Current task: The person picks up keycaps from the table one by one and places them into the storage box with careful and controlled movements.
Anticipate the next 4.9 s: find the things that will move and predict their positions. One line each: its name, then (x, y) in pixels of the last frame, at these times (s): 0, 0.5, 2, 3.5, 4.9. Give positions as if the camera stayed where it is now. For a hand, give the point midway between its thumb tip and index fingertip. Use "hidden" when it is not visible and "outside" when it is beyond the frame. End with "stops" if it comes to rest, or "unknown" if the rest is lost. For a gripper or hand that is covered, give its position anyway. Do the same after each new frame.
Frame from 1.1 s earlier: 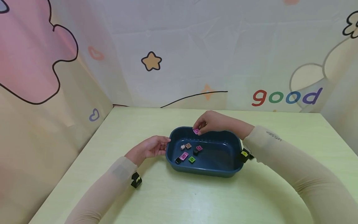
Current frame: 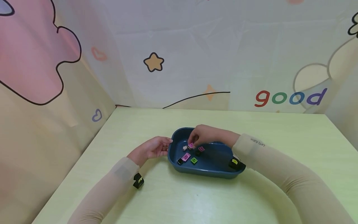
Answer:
right hand: (192, 144) (192, 148) (192, 142) (243, 121) (254, 139)

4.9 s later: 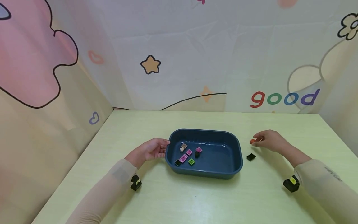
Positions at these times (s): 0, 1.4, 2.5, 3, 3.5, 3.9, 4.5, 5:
orange keycap: (253, 141) (259, 133) (253, 120) (237, 114) (219, 115) (208, 119) (196, 130) (192, 138)
right hand: (251, 139) (257, 132) (250, 121) (235, 116) (219, 116) (208, 119) (197, 129) (193, 137)

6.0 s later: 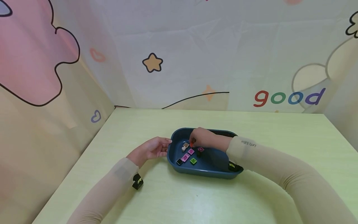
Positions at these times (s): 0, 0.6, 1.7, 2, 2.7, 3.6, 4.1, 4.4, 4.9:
black keycap: (254, 157) (254, 157) (254, 157) (254, 157) (254, 157) (254, 157) (254, 157) (254, 158) (260, 151)
right hand: (192, 143) (191, 143) (208, 123) (223, 120) (256, 133) (252, 153) (251, 154) (252, 154) (256, 150)

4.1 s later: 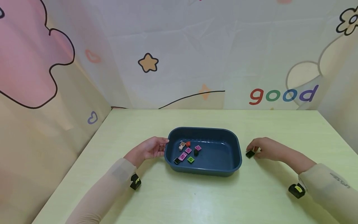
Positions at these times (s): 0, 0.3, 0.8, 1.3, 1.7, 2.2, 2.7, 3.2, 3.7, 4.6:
black keycap: (250, 154) (250, 155) (255, 148) (259, 137) (242, 129) (215, 126) (201, 129) (195, 133) (193, 139) (192, 144)
right hand: (248, 152) (248, 152) (253, 147) (256, 136) (240, 129) (216, 126) (203, 128) (196, 132) (195, 137) (194, 140)

